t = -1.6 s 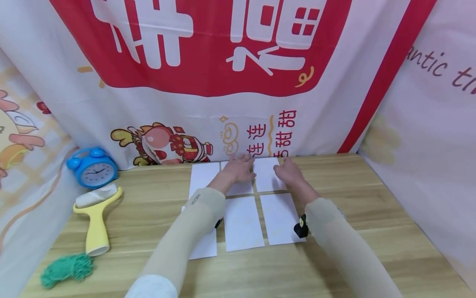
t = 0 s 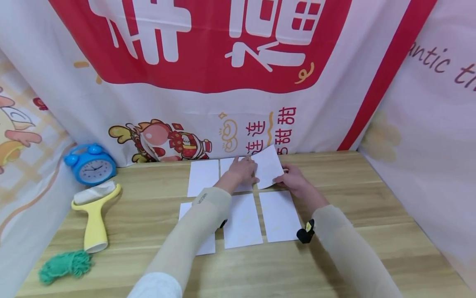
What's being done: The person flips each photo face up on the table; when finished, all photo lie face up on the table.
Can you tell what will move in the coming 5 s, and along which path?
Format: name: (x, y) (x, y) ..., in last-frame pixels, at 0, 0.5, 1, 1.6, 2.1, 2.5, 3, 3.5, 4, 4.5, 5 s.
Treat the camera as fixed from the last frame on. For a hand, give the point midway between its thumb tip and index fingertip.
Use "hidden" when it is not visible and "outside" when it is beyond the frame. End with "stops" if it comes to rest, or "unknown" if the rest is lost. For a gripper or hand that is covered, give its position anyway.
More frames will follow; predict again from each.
left hand: (253, 176) (263, 158) (256, 149) (259, 162) (261, 175) (262, 176) (249, 169) (223, 177) (225, 181) stops
right hand: (271, 174) (271, 165) (261, 168) (267, 176) (269, 180) (270, 180) (263, 162) (244, 167) (243, 167) (245, 168) (244, 173)

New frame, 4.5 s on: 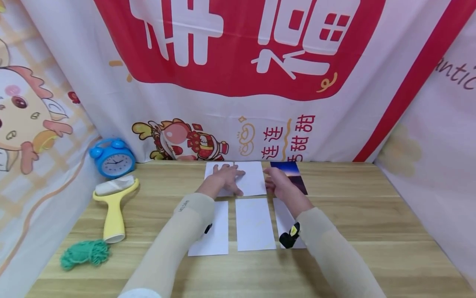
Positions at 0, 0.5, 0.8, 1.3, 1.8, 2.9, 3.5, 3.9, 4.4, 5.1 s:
steak dish photo: (250, 179) (249, 177) (248, 174) (252, 169) (250, 167) (248, 170) (252, 177) stops
left hand: (241, 183) (240, 183) (241, 178) (247, 170) (241, 150) (235, 161) (241, 176) (243, 179) (243, 179) (211, 171)
right hand: (261, 172) (260, 176) (251, 181) (249, 175) (245, 175) (246, 181) (250, 189) (251, 190) (252, 188) (229, 177)

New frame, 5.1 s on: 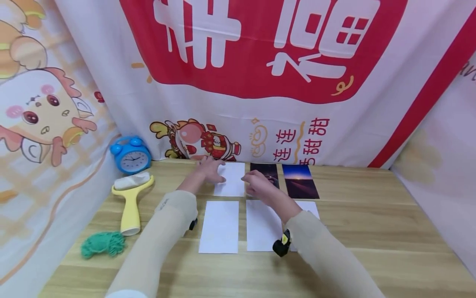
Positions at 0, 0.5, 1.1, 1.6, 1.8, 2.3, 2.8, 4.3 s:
right hand: (241, 177) (238, 175) (239, 176) (232, 185) (228, 188) (229, 185) (232, 179) (222, 192)

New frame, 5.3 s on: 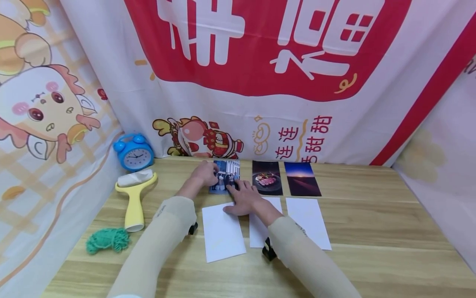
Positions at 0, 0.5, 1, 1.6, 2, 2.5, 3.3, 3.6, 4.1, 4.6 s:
white-backed photo: (223, 232) (239, 236) stops
left hand: (214, 175) (219, 166) (267, 179) (298, 219) (298, 219) (298, 220) (303, 216) (305, 213) (310, 195) (304, 186)
right hand: (221, 195) (233, 179) (281, 179) (320, 195) (319, 200) (319, 204) (319, 218) (319, 223) (312, 221) (307, 219)

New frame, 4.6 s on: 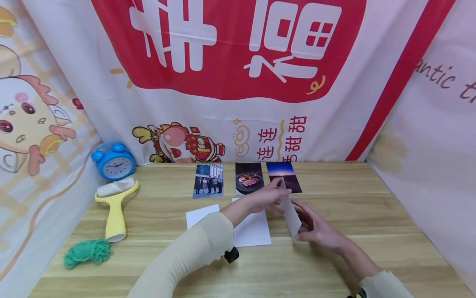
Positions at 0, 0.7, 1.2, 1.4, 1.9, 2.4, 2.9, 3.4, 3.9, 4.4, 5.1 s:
ramen bowl photo: (290, 212) (290, 210) (295, 217) (298, 219) stops
left hand: (284, 183) (275, 191) (279, 209) (279, 216) (279, 218) (276, 205) (250, 206) (244, 220) stops
right hand: (286, 215) (287, 222) (294, 231) (296, 233) (299, 237) (291, 212) (263, 203) (257, 204) (260, 203) (262, 207) (263, 222)

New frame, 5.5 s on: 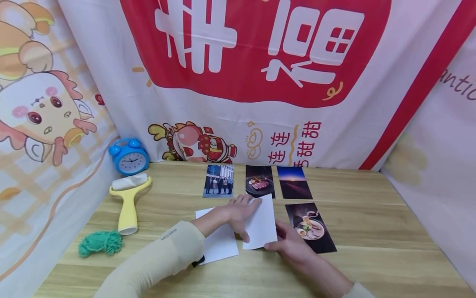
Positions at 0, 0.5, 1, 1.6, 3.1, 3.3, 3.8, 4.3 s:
family portrait photo: (260, 222) (262, 218) (263, 217) (264, 213) (265, 225) (264, 226) (265, 221) (265, 221)
left hand: (253, 218) (259, 201) (256, 189) (248, 198) (249, 215) (249, 209) (226, 209) (209, 231)
right hand: (262, 232) (257, 227) (258, 222) (259, 229) (264, 239) (261, 233) (237, 223) (226, 222)

